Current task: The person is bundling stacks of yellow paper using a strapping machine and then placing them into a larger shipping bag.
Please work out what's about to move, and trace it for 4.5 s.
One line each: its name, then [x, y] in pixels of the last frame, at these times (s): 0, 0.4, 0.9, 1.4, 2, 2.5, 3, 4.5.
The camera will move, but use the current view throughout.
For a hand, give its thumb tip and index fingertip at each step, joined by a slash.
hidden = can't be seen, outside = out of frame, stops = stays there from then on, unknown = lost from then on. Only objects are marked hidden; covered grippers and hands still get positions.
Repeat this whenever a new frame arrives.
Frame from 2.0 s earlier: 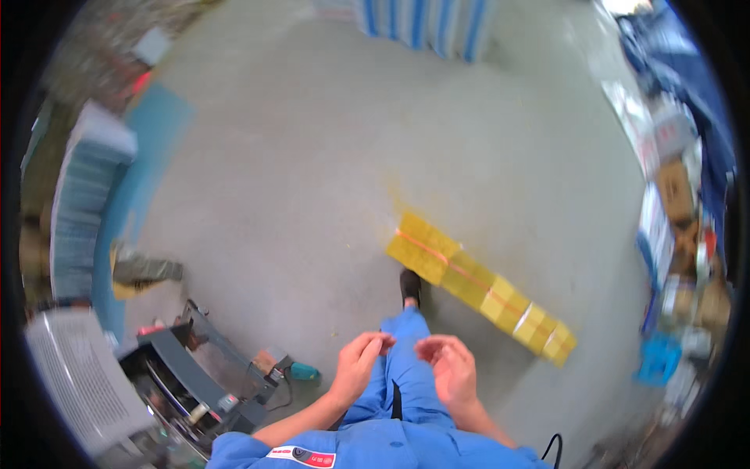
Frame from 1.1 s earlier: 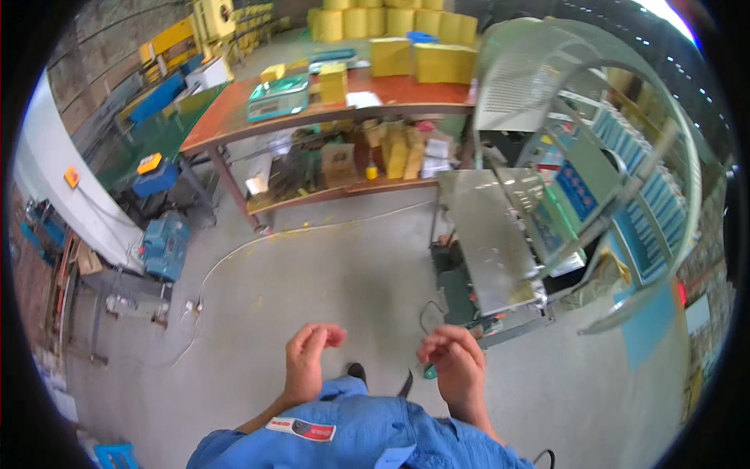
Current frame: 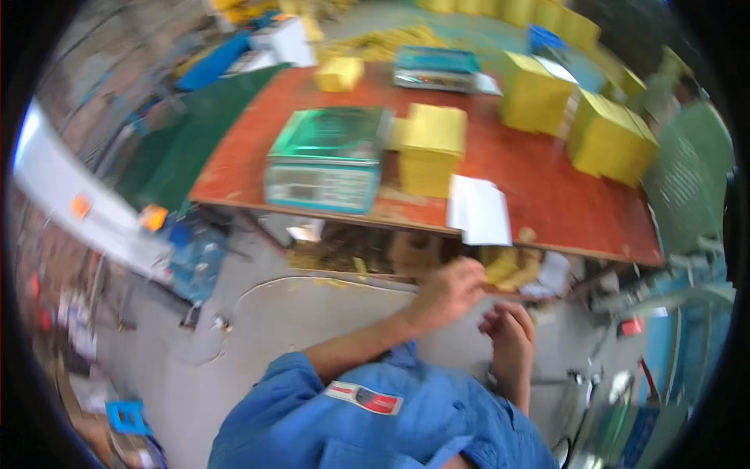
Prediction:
left hand: [478, 295]/[482, 280] [489, 251]/[500, 225] [481, 240]/[485, 225] [476, 246]/[485, 230] [489, 205]/[482, 210] [489, 206]/[481, 211] [490, 206]/[481, 210] [481, 212]/[480, 216]
right hand: [506, 316]/[497, 306] [528, 261]/[520, 254] [514, 239]/[509, 234] [507, 251]/[500, 250] [499, 215]/[492, 217] [497, 211]/[492, 214] [496, 213]/[491, 215] [491, 227]/[491, 218]

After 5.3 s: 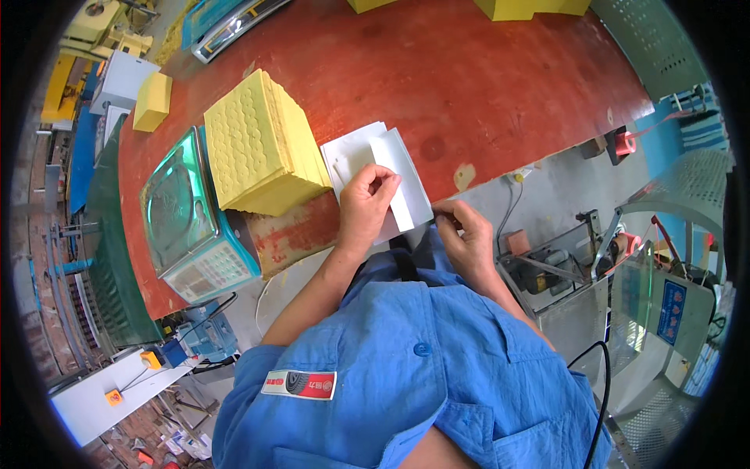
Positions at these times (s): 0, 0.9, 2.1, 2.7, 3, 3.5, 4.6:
white paper sheet: [391, 182] [382, 185] [380, 187] [381, 190] [379, 189] [368, 177] outside
white paper sheet: [412, 178] [402, 185] [403, 181] [407, 182] [405, 183] [404, 168] [554, 7]
left hand: [396, 178]/[394, 182] [399, 176]/[387, 180] [387, 178]/[390, 183] [391, 184]/[389, 183] [387, 185]/[385, 170] [386, 192]/[386, 193] outside
right hand: [444, 218]/[437, 211] [409, 185]/[403, 181] [403, 192]/[399, 182] [409, 181]/[409, 186] [406, 184]/[412, 186] [396, 200]/[415, 204] [576, 20]/[572, 11]

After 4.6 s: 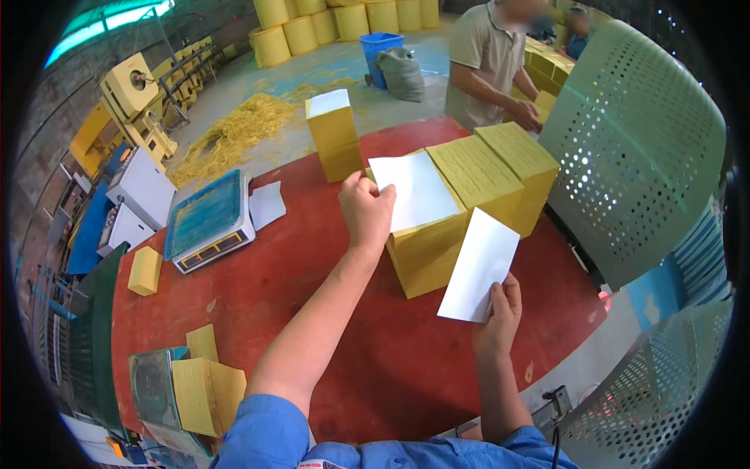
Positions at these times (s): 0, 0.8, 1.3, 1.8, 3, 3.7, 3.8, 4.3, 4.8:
tall stack of yellow paper: [422, 229] [424, 249] [410, 372] [407, 384] [411, 362] [382, 416] [382, 413] outside outside
white paper sheet: [414, 190] [423, 224] [415, 361] [419, 357] [420, 360] [369, 457] [366, 452] [371, 465] hidden
white paper sheet: [479, 265] [444, 299] [428, 423] [430, 456] [472, 330] [411, 459] [411, 457] outside hidden
left hand: [388, 188]/[374, 202] [425, 194]/[412, 187] [439, 344]/[450, 304] [431, 403]/[424, 341] [429, 376]/[434, 338] [367, 463]/[396, 442] [361, 458]/[387, 436] outside/[392, 446] outside
right hand: [497, 285]/[496, 272] [466, 305]/[462, 289] [444, 435]/[443, 412] [432, 461]/[430, 457] [455, 348]/[449, 338] [419, 454]/[412, 452] [415, 452]/[411, 447] outside unknown

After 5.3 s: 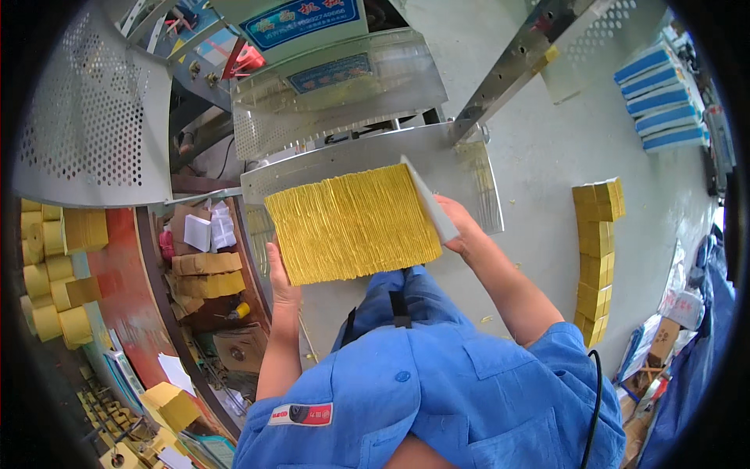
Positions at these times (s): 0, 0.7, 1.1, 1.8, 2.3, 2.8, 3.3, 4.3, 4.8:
tall stack of yellow paper: [354, 224] [350, 225] [347, 227] [351, 226] [348, 227] [347, 227] [358, 200] [374, 123] [378, 126]
white paper sheet: [429, 202] [421, 212] [417, 216] [423, 212] hidden hidden hidden hidden hidden
left hand: [273, 246]/[287, 227] [276, 244]/[285, 223] [278, 247]/[283, 222] [278, 244]/[281, 222] [272, 238]/[282, 221] [277, 239]/[289, 222] [290, 214]/[315, 199] [314, 106]/[318, 91] [322, 115]/[328, 101]
right hand: [425, 213]/[415, 202] [418, 210]/[410, 195] [420, 205]/[413, 191] [426, 203]/[415, 200] [424, 204]/[420, 205] [421, 202]/[414, 201] [423, 172]/[411, 164] [447, 117]/[430, 115] [441, 109]/[428, 104]

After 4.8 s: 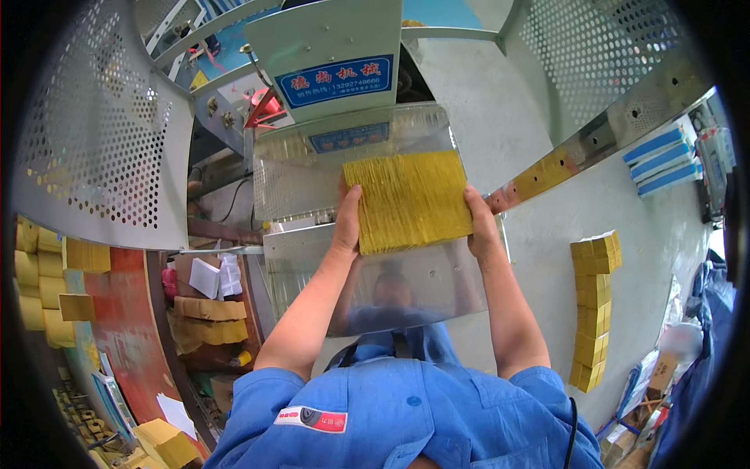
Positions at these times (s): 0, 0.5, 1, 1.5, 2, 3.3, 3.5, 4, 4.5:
tall stack of yellow paper: [409, 202] [405, 200] [405, 197] [400, 196] [414, 192] [385, 277] [392, 287] [400, 299] [470, 365]
white paper sheet: hidden hidden hidden hidden hidden hidden hidden [466, 277] [523, 374]
left hand: [358, 188]/[361, 170] [351, 207]/[355, 188] [355, 205]/[355, 187] [356, 205]/[361, 192] [377, 195]/[381, 182] [324, 278]/[341, 275] [328, 285]/[344, 284] [343, 284]/[359, 281] [490, 326]/[489, 321]
right hand: [469, 189]/[455, 181] [470, 188]/[454, 177] [471, 190]/[457, 173] [469, 186]/[455, 174] [470, 187]/[455, 183] [443, 256]/[438, 258] [451, 276]/[445, 273] [461, 284]/[454, 278] [518, 371]/[506, 365]

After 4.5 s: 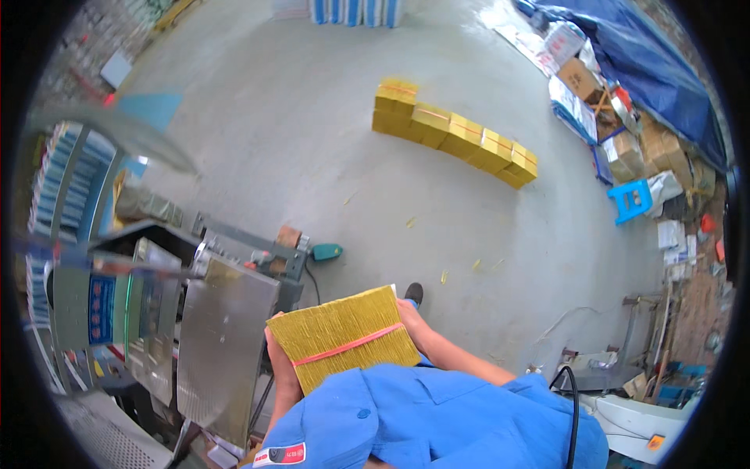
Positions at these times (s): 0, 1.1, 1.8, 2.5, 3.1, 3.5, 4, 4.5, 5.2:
tall stack of yellow paper: [346, 340] [461, 133] [442, 125] [433, 132] [430, 127] [430, 127] hidden hidden hidden
white paper sheet: [395, 292] [501, 125] hidden hidden hidden hidden hidden hidden hidden
left hand: [277, 325]/[286, 316] [435, 80]/[435, 89] [430, 98]/[424, 105] [426, 114]/[413, 110] [420, 76]/[416, 80] [386, 218]/[375, 214] [408, 419]/[399, 414] outside outside
right hand: [383, 299]/[372, 305] [493, 125]/[481, 128] [465, 114]/[458, 118] [456, 122]/[450, 127] [462, 67]/[452, 70] [409, 103]/[390, 110] [330, 381]/[331, 396] outside outside

